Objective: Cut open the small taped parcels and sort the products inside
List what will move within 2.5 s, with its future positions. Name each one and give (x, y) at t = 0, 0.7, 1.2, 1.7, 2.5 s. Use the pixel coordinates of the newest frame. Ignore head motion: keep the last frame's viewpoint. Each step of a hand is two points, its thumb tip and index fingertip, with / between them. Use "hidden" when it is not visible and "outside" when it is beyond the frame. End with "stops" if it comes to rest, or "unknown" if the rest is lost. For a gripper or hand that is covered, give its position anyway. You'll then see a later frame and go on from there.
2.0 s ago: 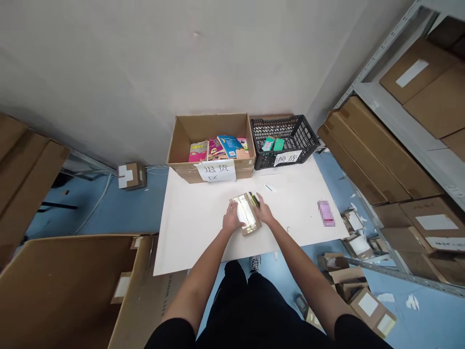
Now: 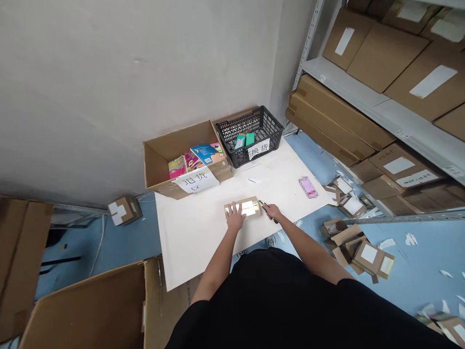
black and yellow utility knife: (268, 211) (267, 214) (257, 192) (256, 197) (266, 209)
left hand: (245, 213)/(240, 203) (245, 213)/(238, 203) (235, 216)/(237, 204) (244, 223)/(238, 211) (246, 217)/(239, 207)
right hand: (261, 202)/(266, 212) (260, 210)/(264, 214) (248, 195)/(256, 195) (247, 203)/(255, 198) (261, 206)/(269, 213)

